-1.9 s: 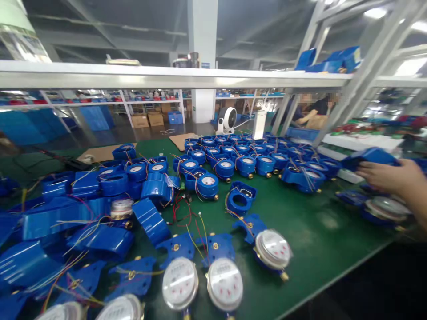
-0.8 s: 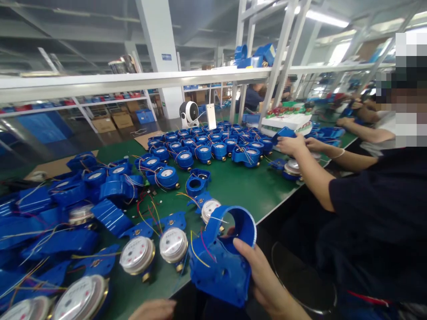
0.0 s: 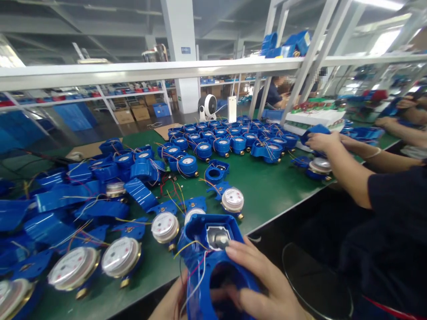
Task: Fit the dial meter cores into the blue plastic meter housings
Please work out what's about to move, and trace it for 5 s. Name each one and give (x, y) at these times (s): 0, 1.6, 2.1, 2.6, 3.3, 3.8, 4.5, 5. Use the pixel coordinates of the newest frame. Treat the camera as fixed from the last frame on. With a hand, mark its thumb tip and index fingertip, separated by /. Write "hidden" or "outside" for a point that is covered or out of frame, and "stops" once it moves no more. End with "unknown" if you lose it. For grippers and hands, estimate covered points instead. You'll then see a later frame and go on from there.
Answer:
blue plastic meter housing: (217, 267) (186, 261) (190, 267) (191, 279) (176, 290) (132, 276) (140, 232) (170, 203)
dial meter core: (195, 214) (195, 214) (195, 214) (195, 214) (195, 214) (194, 223) (203, 234) (202, 234)
right hand: (235, 292)/(231, 301) (196, 290)/(210, 241) (200, 276)/(208, 232) (201, 280)/(203, 236) (197, 302)/(192, 247) (189, 233)/(186, 209) (186, 218)/(187, 228) (187, 216)/(185, 217)

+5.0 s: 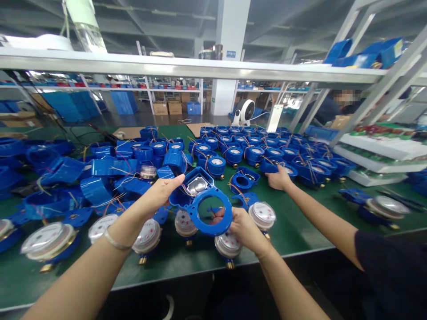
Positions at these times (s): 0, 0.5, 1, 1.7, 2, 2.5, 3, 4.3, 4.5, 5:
blue plastic meter housing: (202, 200) (212, 207) (221, 208) (223, 210) (224, 213) (228, 217) (233, 223) (232, 241) stops
dial meter core: (228, 243) (232, 245) (234, 246) (233, 247) (233, 248) (236, 244) (237, 233) (235, 249) stops
left hand: (186, 175)/(187, 191) (205, 177)/(201, 192) (213, 179)/(210, 196) (217, 182)/(215, 197) (219, 186)/(212, 200) (222, 189)/(216, 198) (229, 192)/(224, 196) unknown
right hand: (215, 218)/(211, 218) (219, 217)/(217, 217) (221, 216)/(221, 218) (221, 215)/(220, 217) (221, 215)/(218, 208) (251, 239)/(258, 215) (227, 247)/(238, 241) (244, 219)/(241, 210) stops

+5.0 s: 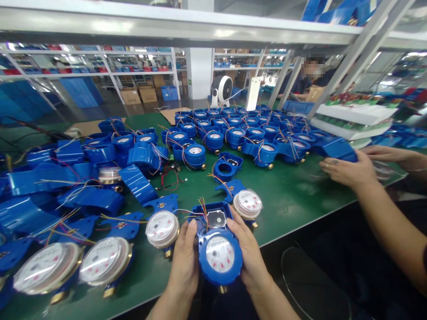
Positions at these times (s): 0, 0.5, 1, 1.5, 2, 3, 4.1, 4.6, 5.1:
blue plastic meter housing: (217, 244) (218, 241) (218, 243) (218, 243) (202, 201) (190, 178) stops
dial meter core: (220, 254) (220, 252) (222, 255) (220, 254) (203, 206) (191, 177) stops
blue plastic meter housing: (228, 166) (228, 166) (228, 166) (228, 166) (228, 166) (228, 166) (228, 166) (228, 169) (245, 216)
dial meter core: (248, 204) (248, 204) (248, 204) (248, 204) (248, 204) (248, 204) (238, 239) (254, 259) (254, 259)
dial meter core: (162, 228) (162, 228) (162, 228) (162, 228) (162, 228) (165, 229) (176, 252) (172, 245) (165, 256)
left hand: (195, 219)/(199, 216) (197, 241)/(188, 223) (216, 236)/(216, 218) (208, 221)/(215, 220) (185, 187)/(187, 179) (175, 233)/(162, 210) (187, 255)/(169, 228) (183, 248)/(165, 223) (163, 252)/(161, 217)
right hand: (227, 217)/(226, 204) (238, 231)/(233, 214) (208, 264)/(215, 249) (207, 269)/(215, 255) (194, 222)/(199, 205) (188, 196)/(193, 176) (223, 227)/(229, 206) (225, 178)/(225, 171) (253, 270)/(256, 255)

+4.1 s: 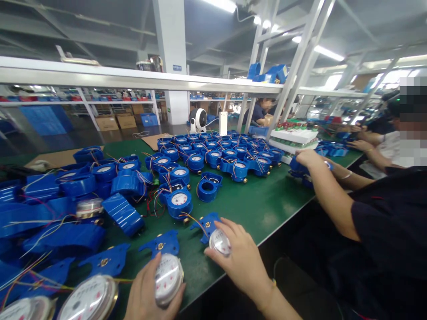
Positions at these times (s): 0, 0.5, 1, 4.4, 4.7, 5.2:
blue plastic meter housing: (209, 187) (210, 187) (226, 224) hidden (159, 294) (171, 227)
dial meter core: (221, 242) (229, 246) (229, 246) (229, 246) (222, 249) (222, 249)
dial meter core: (167, 277) (163, 270) (161, 270) stops
left hand: (178, 279)/(158, 253) (174, 271)/(154, 248) (159, 267)/(154, 237) unknown
right hand: (210, 240)/(213, 219) (208, 196)/(208, 189) (234, 264)/(235, 250) outside/(221, 297) (202, 235)/(203, 227) (194, 226)/(193, 229)

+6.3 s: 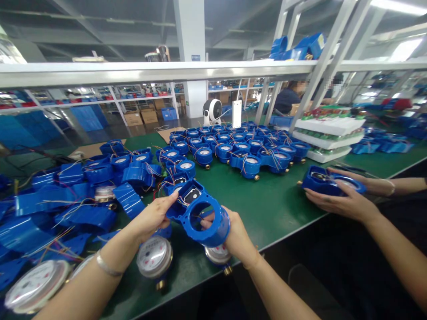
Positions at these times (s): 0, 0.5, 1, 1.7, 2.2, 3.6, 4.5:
blue plastic meter housing: (197, 212) (200, 213) (199, 213) (207, 220) (213, 228) (214, 235) (208, 183)
dial meter core: (218, 252) (219, 252) (218, 252) (218, 251) (219, 239) (218, 241) (209, 183)
left hand: (180, 192)/(176, 211) (183, 193)/(176, 212) (182, 193)/(175, 213) (190, 193)/(184, 212) (204, 198)/(199, 214) (201, 207)/(202, 215) (147, 289)/(133, 262)
right hand: (201, 223)/(205, 222) (200, 223)/(203, 225) (201, 223)/(204, 226) (224, 217)/(219, 212) (215, 255)/(219, 245) (208, 252)/(217, 243) (201, 194)/(211, 185)

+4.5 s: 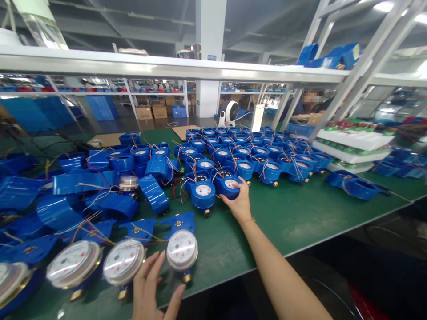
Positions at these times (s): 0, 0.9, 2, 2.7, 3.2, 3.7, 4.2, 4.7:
blue plastic meter housing: (202, 192) (202, 192) (191, 175) stops
dial meter core: (204, 190) (204, 190) (193, 172) stops
blue plastic meter housing: (228, 184) (223, 178) stops
dial meter core: (231, 184) (226, 176) (220, 174) stops
dial meter core: (182, 250) (184, 249) (187, 248) (187, 247) (200, 251) (195, 261) stops
blue plastic meter housing: (154, 194) (154, 194) (154, 194) (154, 193) (198, 192) (205, 241) (198, 258) (197, 270)
left hand: (177, 281)/(164, 253) (183, 267)/(167, 240) (185, 274)/(169, 241) (186, 272)/(170, 241) (200, 272)/(184, 241) (148, 292)/(150, 275) (159, 263)/(161, 271) (169, 280)/(152, 277)
right hand: (223, 195)/(234, 187) (220, 193)/(224, 178) (194, 189)/(193, 173) (156, 202)/(159, 180) (214, 196)/(213, 183) (224, 250)/(224, 212) (201, 288)/(222, 240) (207, 301)/(220, 234)

